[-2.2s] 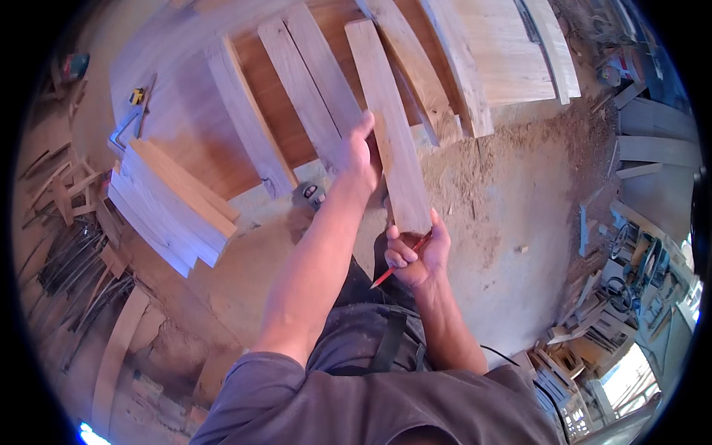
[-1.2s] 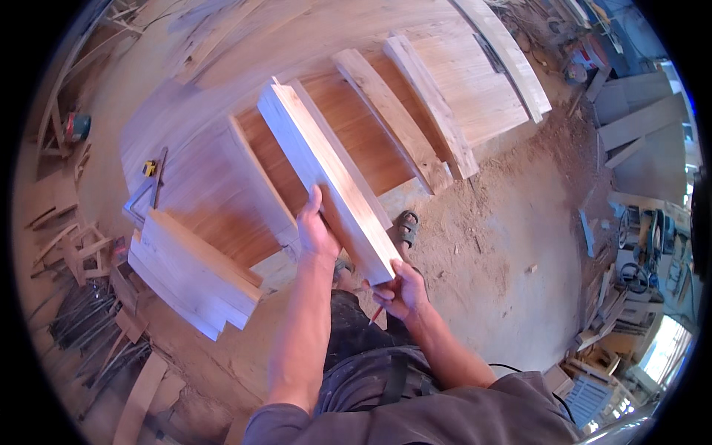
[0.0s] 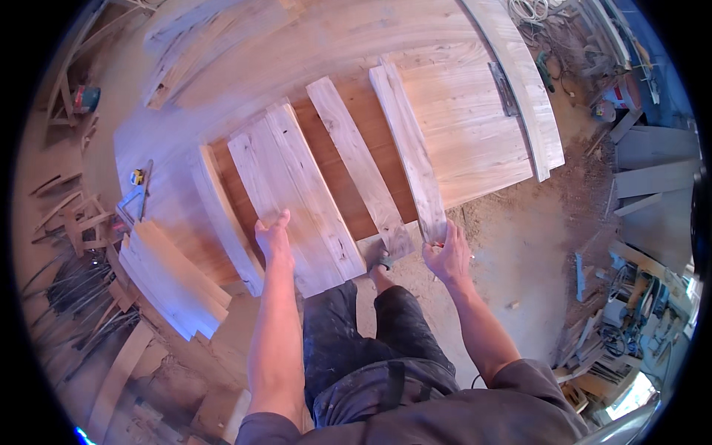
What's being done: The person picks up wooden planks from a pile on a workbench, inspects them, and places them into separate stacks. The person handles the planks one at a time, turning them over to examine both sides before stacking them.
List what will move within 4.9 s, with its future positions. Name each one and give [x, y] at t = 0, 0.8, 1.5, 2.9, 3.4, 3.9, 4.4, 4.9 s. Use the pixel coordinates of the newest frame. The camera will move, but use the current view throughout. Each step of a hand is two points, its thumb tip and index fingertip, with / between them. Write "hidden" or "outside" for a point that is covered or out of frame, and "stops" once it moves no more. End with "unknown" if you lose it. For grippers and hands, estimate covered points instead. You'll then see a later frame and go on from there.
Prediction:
pale wooden plank with small knots: [317, 187] [328, 186] [401, 140] [443, 114] stops
pale wooden plank: [265, 200] [274, 197] [347, 143] [389, 114] stops
pale wooden plank: [293, 196] [300, 187] [375, 136] [414, 113] stops
knotty wooden plank: [360, 165] [361, 164] [428, 139] [479, 122] [467, 137] [466, 142] [476, 147] [475, 107]
knotty wooden plank: [411, 150] [389, 155] [451, 139] [496, 106] stops
left hand: [288, 211]/[264, 216] [300, 204]/[269, 214] [372, 158]/[333, 168] [480, 152]/[470, 139] [402, 167]/[389, 158] [391, 155]/[353, 150] [403, 175]/[377, 167] [238, 8]/[205, 15]
right hand: [428, 246]/[448, 217] [422, 243]/[436, 227] [468, 224]/[472, 213] [487, 250]/[490, 237] [454, 242]/[477, 233] [455, 241]/[480, 233] [474, 246]/[493, 238] [436, 115]/[436, 95]

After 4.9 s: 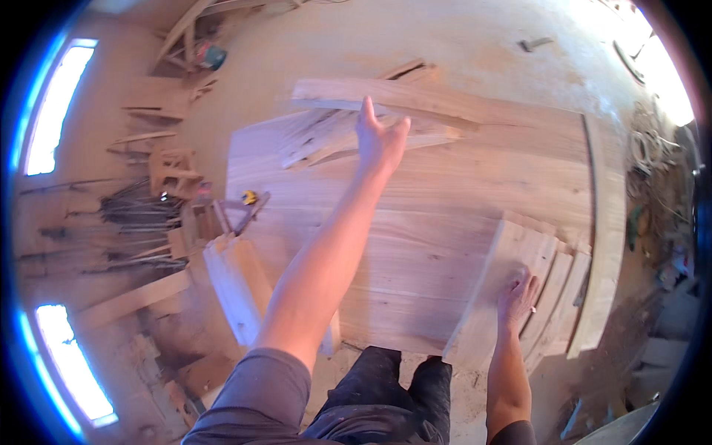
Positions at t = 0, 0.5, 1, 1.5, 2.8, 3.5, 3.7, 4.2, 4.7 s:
smooth wooden plank with tenon: [387, 98] [374, 103] [397, 195] [432, 247] [474, 257] stops
pair of cracked wooden planks: [339, 128] [339, 128] [339, 128] hidden [370, 103] [411, 133] [426, 188] [447, 258] [429, 246]
left hand: [403, 122]/[366, 103] [378, 82]/[352, 104] [379, 208]/[394, 193] [419, 220]/[429, 227] [381, 150]/[358, 111] [382, 185]/[373, 146] [382, 227]/[395, 214] [397, 255]/[422, 241] [426, 274]/[397, 247]
right hand: [519, 285]/[528, 269] [509, 280]/[520, 264] [513, 275]/[521, 264] [527, 236]/[527, 231] [526, 245]/[529, 240] [525, 243]/[528, 239] [525, 242]/[527, 238] [527, 238]/[528, 232] [524, 243]/[527, 239]

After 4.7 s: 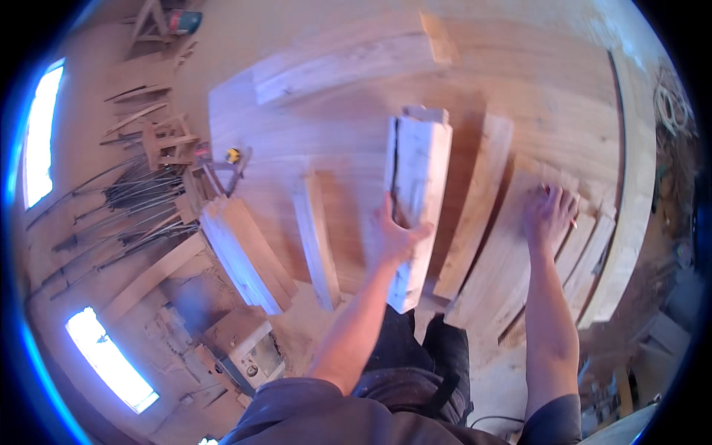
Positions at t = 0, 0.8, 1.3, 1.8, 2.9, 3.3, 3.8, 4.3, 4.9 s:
pair of cracked wooden planks: [416, 206] [450, 206] stops
wooden plank with tenon: hidden [360, 36] [348, 73] [383, 179] [415, 202] [441, 200] [425, 205] [420, 210] [389, 223]
wavy-grained wooden plank with tenon: hidden [363, 62] [371, 88] [424, 174] [444, 207] [478, 207] [481, 213] stops
left hand: [428, 226]/[394, 193] [335, 78]/[331, 29] [347, 114]/[339, 58] [369, 180]/[396, 159] [448, 211]/[415, 177] [452, 232]/[417, 197] [411, 231]/[418, 206] [402, 229]/[424, 213] [356, 188]/[406, 195]

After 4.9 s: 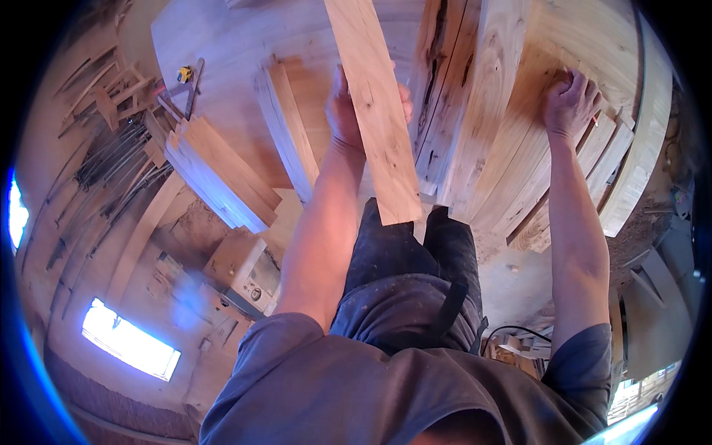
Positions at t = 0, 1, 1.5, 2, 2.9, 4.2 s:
wooden plank with tenon: [376, 100] [358, 73] [340, 74] [355, 80] [361, 67] [372, 73]
left hand: [329, 62]/[395, 66] [344, 67]/[360, 74] [359, 89]/[315, 84] [378, 168]/[361, 160] [380, 167]/[365, 167] [375, 173]/[333, 163]

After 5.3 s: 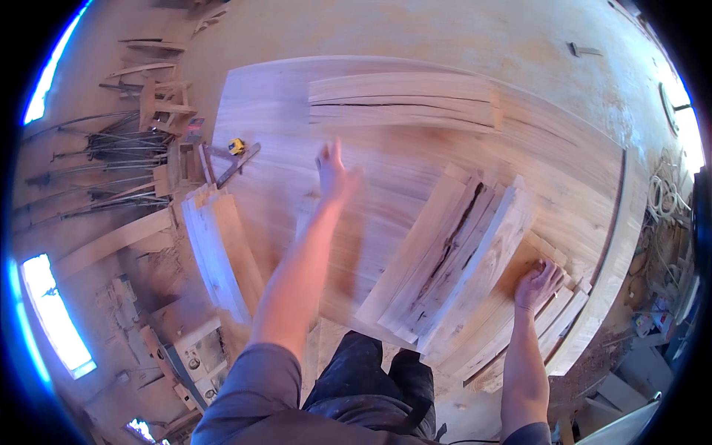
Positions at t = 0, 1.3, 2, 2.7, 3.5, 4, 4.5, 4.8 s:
straight-grained wooden plank with tenon: [403, 86] [418, 88] [368, 169] [305, 381] [322, 417] [360, 397] [374, 343] [381, 291]
left hand: [364, 170]/[334, 140] [377, 106]/[376, 67] [344, 169]/[366, 183] [305, 366]/[327, 367] [310, 404]/[344, 392] [360, 384]/[367, 360] [382, 351]/[374, 333] [378, 305]/[354, 285]
right hand: [541, 272]/[545, 262] [540, 273]/[543, 267] [542, 269]/[546, 260] [491, 363]/[491, 366] outside/[386, 439] [381, 439]/[400, 422] [445, 392]/[457, 381] [511, 336]/[519, 328]

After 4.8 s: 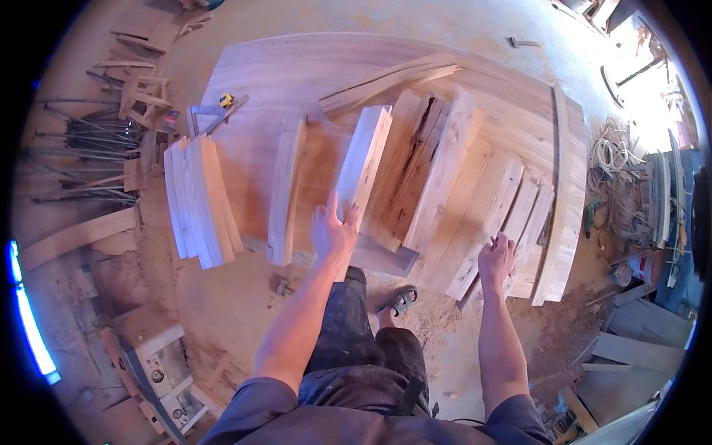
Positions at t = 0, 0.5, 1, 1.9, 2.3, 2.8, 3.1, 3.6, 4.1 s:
wavy-grained wooden plank with tenon: [443, 169] [443, 169] [443, 169] [443, 169] [443, 169] [441, 170] [449, 178] [451, 181] [431, 179]
straight-grained wooden plank with tenon: [358, 184] [346, 158] [351, 160] [360, 154] stops
left hand: [356, 210]/[331, 193] [353, 189]/[332, 169] [354, 191]/[341, 176] [344, 191]/[334, 174] [344, 190]/[333, 174] [345, 189]/[333, 173] stops
right hand: [492, 245]/[498, 236] [491, 232]/[498, 224] [495, 232]/[499, 223] [484, 236]/[494, 224] [485, 237]/[494, 223] [411, 225]/[447, 207] [432, 238]/[441, 213] [437, 244]/[440, 213] [410, 234]/[431, 216]

